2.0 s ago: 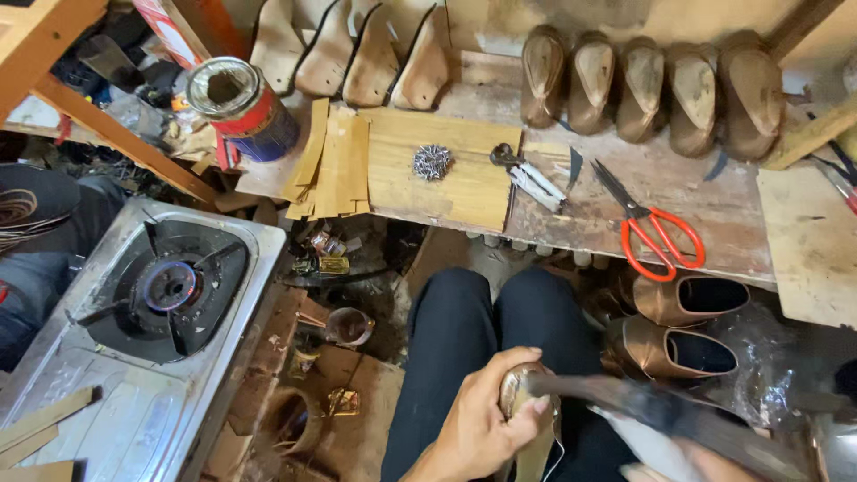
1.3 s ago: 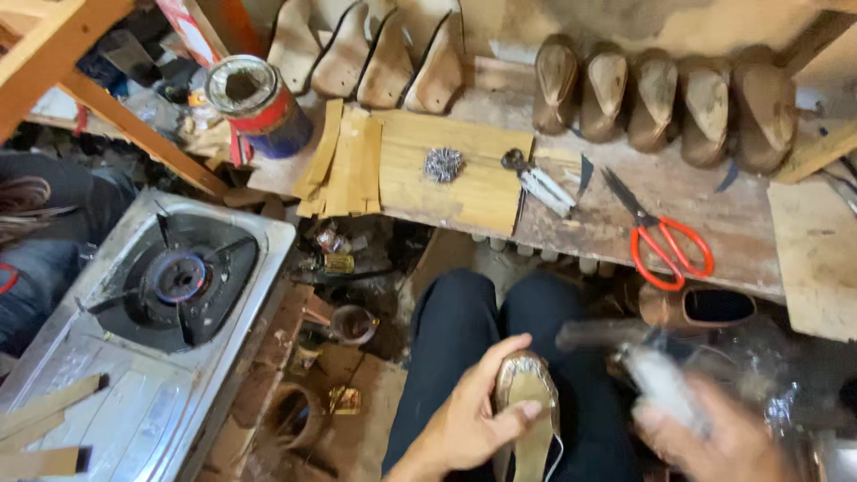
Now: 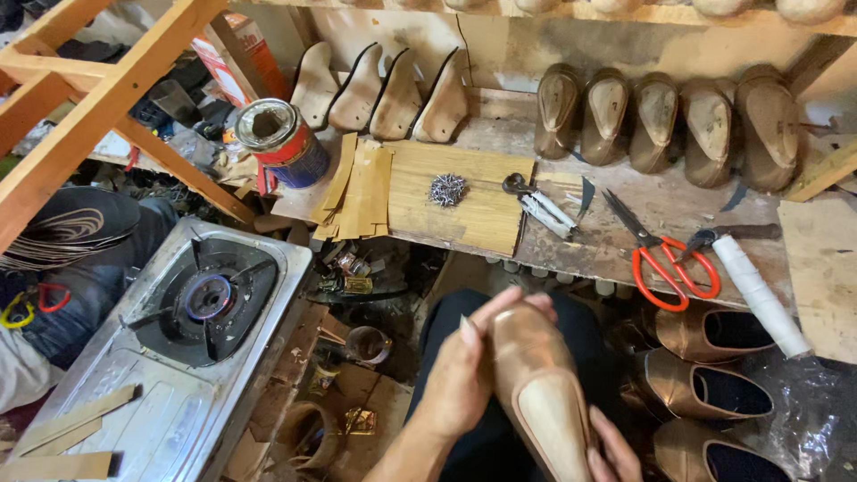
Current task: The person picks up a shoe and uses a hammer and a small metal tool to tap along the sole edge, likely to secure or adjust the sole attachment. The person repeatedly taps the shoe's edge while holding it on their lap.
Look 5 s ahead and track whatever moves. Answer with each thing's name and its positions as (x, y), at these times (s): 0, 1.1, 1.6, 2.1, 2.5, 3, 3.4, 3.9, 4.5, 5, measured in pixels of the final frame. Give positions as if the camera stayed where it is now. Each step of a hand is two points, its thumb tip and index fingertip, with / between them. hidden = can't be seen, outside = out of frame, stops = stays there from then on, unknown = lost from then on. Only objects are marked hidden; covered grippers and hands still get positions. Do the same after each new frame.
bronze leather shoe on a wooden last: (541, 394) (551, 467) (519, 431) (529, 459) (542, 470) (546, 463) (547, 464) (544, 463) (541, 463) (510, 432)
left hand: (473, 327)/(516, 285) (524, 480)/(547, 440) (493, 355)/(514, 346) (519, 468)/(525, 366) (503, 476)/(539, 373) (564, 465)/(552, 365) (557, 455)/(549, 361) (555, 453)/(547, 359) (552, 455)/(541, 373) (519, 404)/(495, 335)
right hand: (562, 414)/(557, 382) (543, 423)/(537, 394) outside/(557, 473) (538, 426)/(530, 369) (560, 439)/(547, 397) (580, 420)/(563, 391) (587, 427)/(564, 390) (582, 421)/(560, 385) (563, 399)/(560, 382) (628, 253)/(645, 240)

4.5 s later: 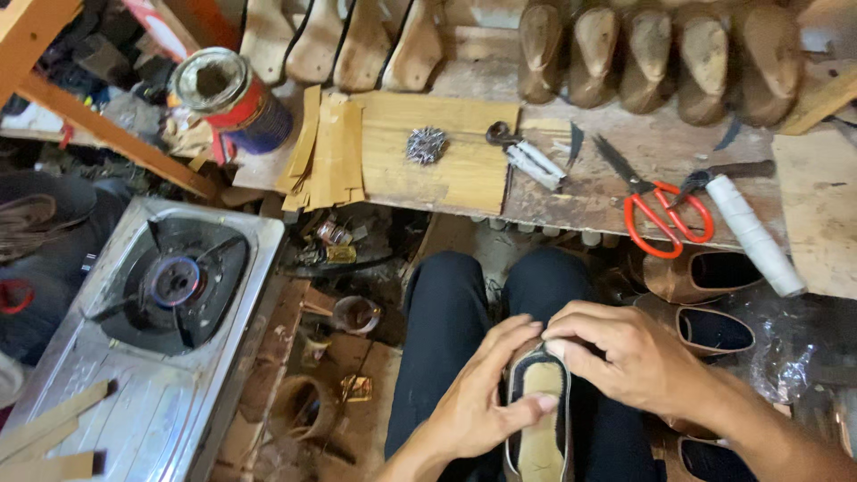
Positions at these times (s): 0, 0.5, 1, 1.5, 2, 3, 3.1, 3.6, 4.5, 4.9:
bronze leather shoe on a wooden last: (537, 415) (505, 387) (497, 378) (511, 386) (525, 389) (511, 386) (515, 385) (508, 381) (546, 381) (510, 381)
metal pincers with white-wrapped handles: (528, 157) (528, 157) (522, 138) (577, 370) (598, 382) (534, 235) (501, 202) (489, 162) (635, 391) (558, 356)
left hand: (548, 406)/(534, 327) (513, 359)/(484, 292) (506, 358)/(477, 294) (520, 358)/(495, 294) (540, 370)/(515, 299) (520, 351)/(500, 299) (524, 352)/(504, 299) (520, 359)/(495, 299) (566, 394)/(538, 316) (519, 363)/(495, 290)
right hand: (557, 350)/(553, 334) (618, 196)/(635, 181) (532, 156)/(536, 130) (593, 390)/(572, 365) (584, 392)/(591, 405) (534, 253)/(547, 259) (505, 220)/(518, 227) (497, 182)/(497, 174) (644, 408)/(652, 416) (547, 369)/(552, 333)

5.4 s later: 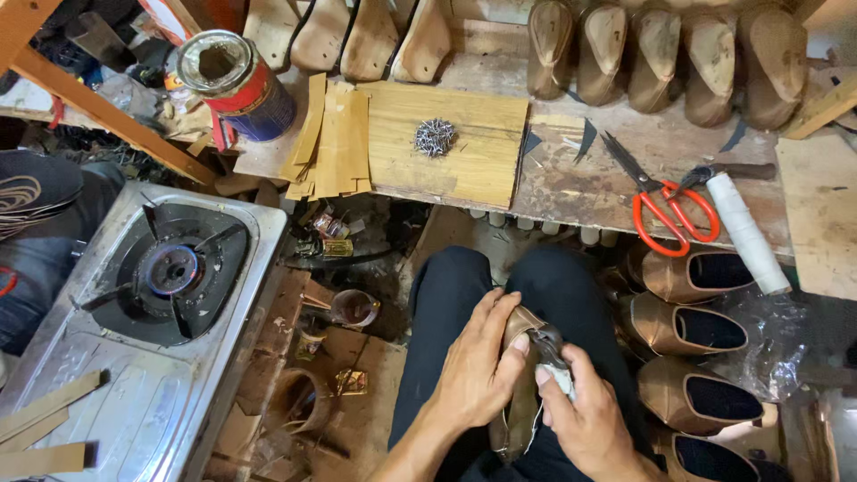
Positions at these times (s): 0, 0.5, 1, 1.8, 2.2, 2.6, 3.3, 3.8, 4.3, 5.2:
bronze leather shoe on a wooden last: (517, 382) (523, 387) (539, 379) (531, 382) (542, 372) (527, 381) (537, 383) (523, 380) (531, 393) (547, 412)
metal pincers with white-wrapped handles: (558, 370) (577, 398) (618, 385) (607, 406) (609, 395) (607, 410) (602, 408) (558, 404) (577, 414) (593, 426)
left hand: (519, 345)/(511, 295) (522, 358)/(513, 307) (553, 385)/(544, 313) (542, 367)/(534, 301) (557, 392)/(555, 313) (530, 363)/(526, 306) (536, 391)/(536, 336) (523, 376)/(511, 329) (537, 389)/(533, 343) (560, 333)/(563, 357)
right hand: (543, 376)/(549, 355) (580, 407)/(558, 394) (604, 392)/(606, 411) (608, 419)/(587, 392) (600, 409)/(591, 397) (623, 431)/(592, 384) (609, 419)/(591, 405) (559, 405)/(545, 380) (580, 435)/(556, 401) (586, 441)/(572, 418)

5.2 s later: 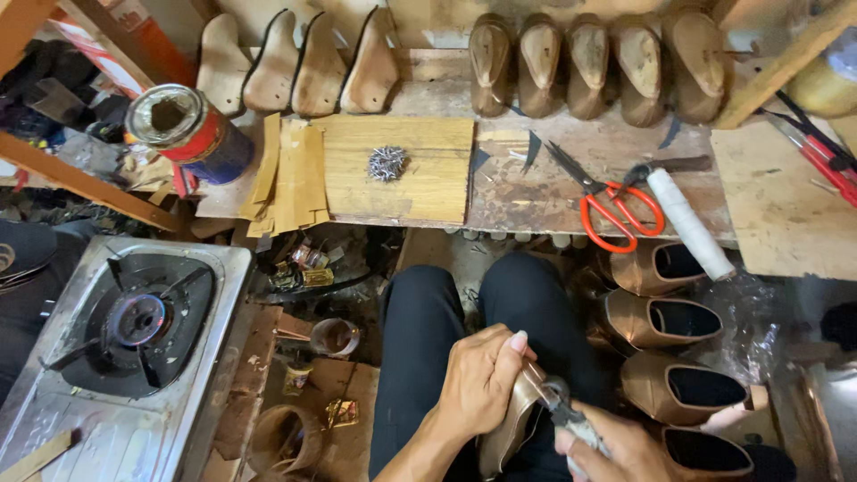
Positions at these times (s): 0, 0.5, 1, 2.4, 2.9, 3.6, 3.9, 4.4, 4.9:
bronze leather shoe on a wooden last: (514, 415) (527, 412) (520, 406) (54, 320) (135, 273) (467, 302) (468, 298) (471, 295) (475, 294)
metal pincers with white-wrapped handles: (573, 424) (583, 426) (576, 408) (504, 346) (506, 355) (491, 355) (482, 355) (480, 345) (494, 341)
left hand: (518, 335)/(527, 358) (535, 339)/(535, 362) (520, 332)/(525, 348) (81, 379)/(32, 319) (135, 342)/(131, 300) (429, 331)/(427, 304) (439, 350)/(436, 315) (450, 320)/(452, 296) (460, 327)/(465, 297)
right hand: (567, 440)/(554, 419) (599, 444)/(580, 436) (577, 431)/(556, 388) (486, 350)/(482, 324) (492, 357)/(488, 324) (488, 363)/(480, 352) (500, 378)/(482, 331) (507, 367)/(483, 322) (511, 365)/(486, 321)

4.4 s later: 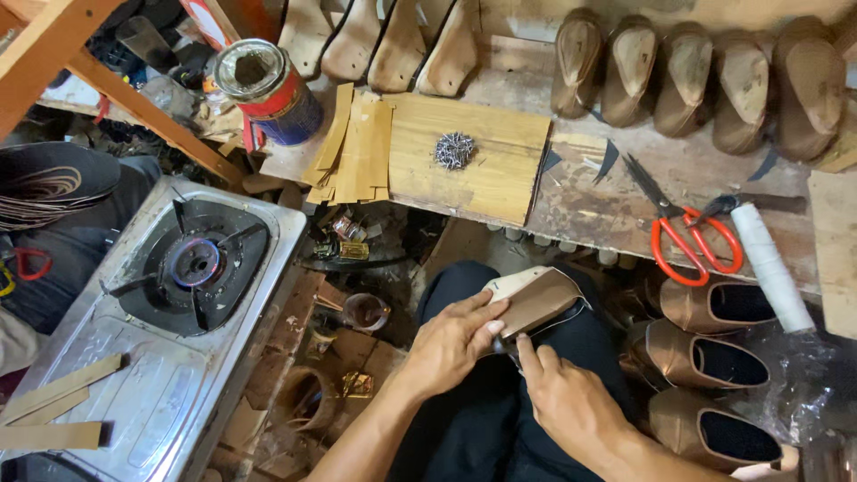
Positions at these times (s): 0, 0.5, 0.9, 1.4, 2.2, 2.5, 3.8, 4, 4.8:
metal pincers with white-wrapped handles: (517, 357) (533, 357) (541, 352) (553, 338) (585, 337) (582, 346) (561, 341) (562, 341) (535, 351)
left hand: (495, 328)/(499, 303) (503, 337)/(513, 307) (511, 330)/(520, 300) (514, 323)/(527, 288) (529, 325)/(538, 286) (529, 324)/(539, 288) (492, 317)/(497, 297) (491, 329)/(495, 301) (495, 353)/(499, 292)
right hand: (541, 385)/(524, 335) (548, 385)/(528, 335) (548, 375)/(535, 330) (569, 358)/(562, 321) (580, 357)/(577, 343) (580, 359)/(579, 330) (560, 352)/(571, 354) (559, 349)/(571, 351) (533, 361)/(545, 362)

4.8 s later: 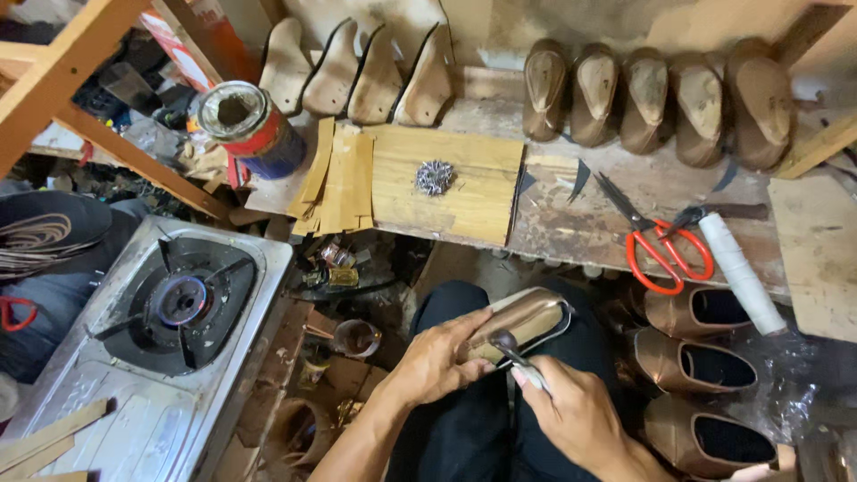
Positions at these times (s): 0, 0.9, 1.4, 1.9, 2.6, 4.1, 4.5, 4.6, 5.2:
bronze leather shoe on a wooden last: (509, 331) (506, 326) (497, 341) (531, 350) (504, 319) (517, 322) stops
metal pincers with white-wrapped handles: (522, 366) (502, 368) (499, 408) (524, 424) (514, 380) (553, 357) (547, 358) (546, 366) (569, 375)
left hand: (484, 370)/(485, 309) (472, 375)/(484, 308) (494, 341)/(495, 312) (573, 328)/(581, 288) (469, 352)/(473, 313) (492, 346)/(501, 309) (506, 339)/(511, 298) (506, 342)/(512, 296) (512, 336)/(521, 284)
right hand: (522, 376)/(532, 375) (506, 381)/(519, 380) (509, 426)/(521, 417) (521, 434)/(524, 402) (520, 398)/(512, 373) (562, 377)/(542, 327) (556, 379)/(550, 340) (540, 377)/(540, 350) (571, 390)/(561, 360)

